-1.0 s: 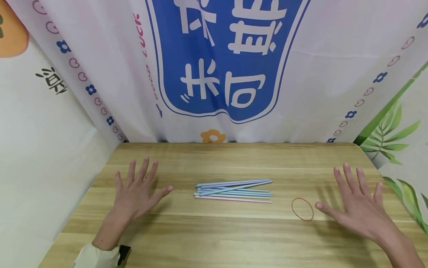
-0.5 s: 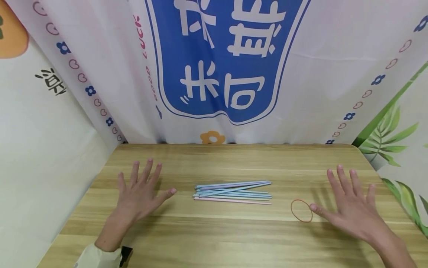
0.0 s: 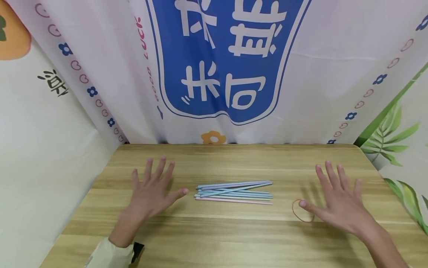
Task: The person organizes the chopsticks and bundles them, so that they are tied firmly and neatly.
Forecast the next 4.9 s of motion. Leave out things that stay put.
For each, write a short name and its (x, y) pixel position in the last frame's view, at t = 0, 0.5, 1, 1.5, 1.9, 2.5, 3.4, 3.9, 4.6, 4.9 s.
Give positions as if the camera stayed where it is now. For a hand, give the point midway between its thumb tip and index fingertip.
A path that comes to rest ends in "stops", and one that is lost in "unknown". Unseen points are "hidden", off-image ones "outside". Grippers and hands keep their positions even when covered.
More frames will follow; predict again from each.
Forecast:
bunch of pastel chopsticks: (235, 193) (235, 193) (235, 193) (235, 193) (235, 193) (236, 194) (237, 202) (240, 216) (238, 222) (238, 223)
left hand: (174, 174) (190, 172) (206, 168) (219, 166) (220, 168) (216, 178) (210, 199) (209, 211) (208, 221) (208, 222)
right hand: (303, 182) (285, 175) (268, 168) (255, 167) unknown

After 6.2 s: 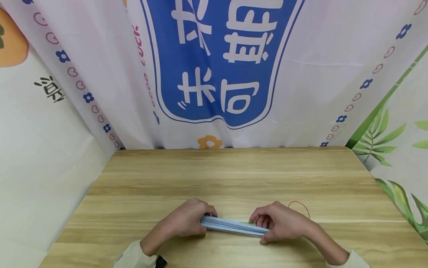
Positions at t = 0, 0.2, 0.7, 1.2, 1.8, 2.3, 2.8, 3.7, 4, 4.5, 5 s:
bunch of pastel chopsticks: (234, 226) (235, 227) (234, 228) (234, 224) (235, 219) (233, 207) (234, 204) (234, 201) (235, 202) (235, 206) (235, 207)
left hand: (205, 223) (206, 223) (206, 227) (207, 221) (205, 219) (203, 207) (204, 204) (203, 199) (205, 203) (206, 206) (211, 208)
right hand: (249, 232) (250, 232) (249, 231) (250, 229) (250, 226) (248, 213) (247, 207) (245, 203) (245, 206) stops

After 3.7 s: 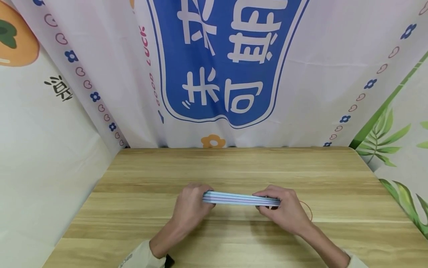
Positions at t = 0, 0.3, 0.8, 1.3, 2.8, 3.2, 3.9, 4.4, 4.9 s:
left hand: (206, 197) (208, 200) (210, 204) (215, 206) (218, 207) (220, 207) (214, 200) stops
right hand: (248, 202) (248, 205) (247, 206) (247, 207) (253, 185) (253, 187) (268, 181) (267, 180) (276, 177)

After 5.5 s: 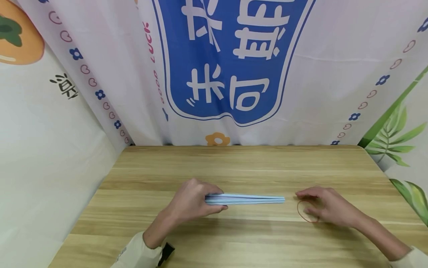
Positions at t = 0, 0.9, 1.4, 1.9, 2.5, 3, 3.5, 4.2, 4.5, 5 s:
bunch of pastel chopsticks: (238, 199) (240, 203) (240, 203) (241, 202) (239, 200) (235, 192) (234, 189) (231, 186) stops
red rubber band: (308, 211) (308, 212) (300, 199) (281, 196) (281, 201) (272, 194) (273, 195) (267, 194) (264, 194) (265, 190)
left hand: (219, 203) (221, 206) (221, 205) (221, 204) (220, 202) (217, 197) (217, 194) (214, 192) stops
right hand: (292, 201) (291, 201) (289, 194) (273, 187) (269, 194) (268, 196) (266, 194) (258, 209) (253, 204) (261, 194)

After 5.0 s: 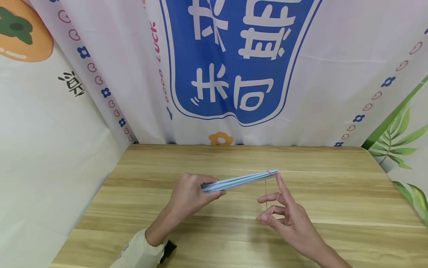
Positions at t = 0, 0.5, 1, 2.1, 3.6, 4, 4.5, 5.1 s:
bunch of pastel chopsticks: (233, 182) (236, 185) (238, 187) (239, 197) (233, 181) (232, 178) (235, 181) (237, 189)
red rubber band: (269, 188) (270, 192) (277, 195) (277, 200) (270, 188) (269, 185) (274, 188) (282, 194)
left hand: (216, 189) (219, 191) (220, 192) (217, 199) (217, 187) (216, 184) (217, 186) (217, 193)
right hand: (264, 193) (263, 194) (271, 190) (266, 201) (259, 203) (267, 195) (266, 190) (276, 186)

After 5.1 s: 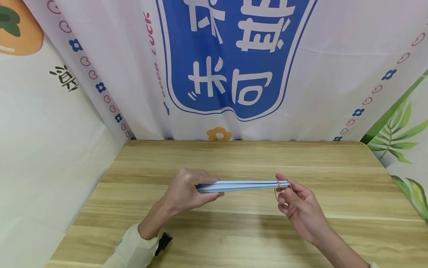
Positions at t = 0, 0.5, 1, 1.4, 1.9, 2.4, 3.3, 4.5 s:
bunch of pastel chopsticks: (235, 185) (238, 194) (239, 196) (241, 197) (237, 193) stops
red rubber band: (281, 190) (279, 194) (280, 200) (281, 200) (276, 194) (273, 192) (265, 197) (263, 193)
left hand: (215, 189) (216, 195) (217, 198) (219, 199) (217, 196) stops
right hand: (274, 182) (266, 192) (269, 202) (277, 207) (278, 199) (270, 195) (248, 196) (257, 196)

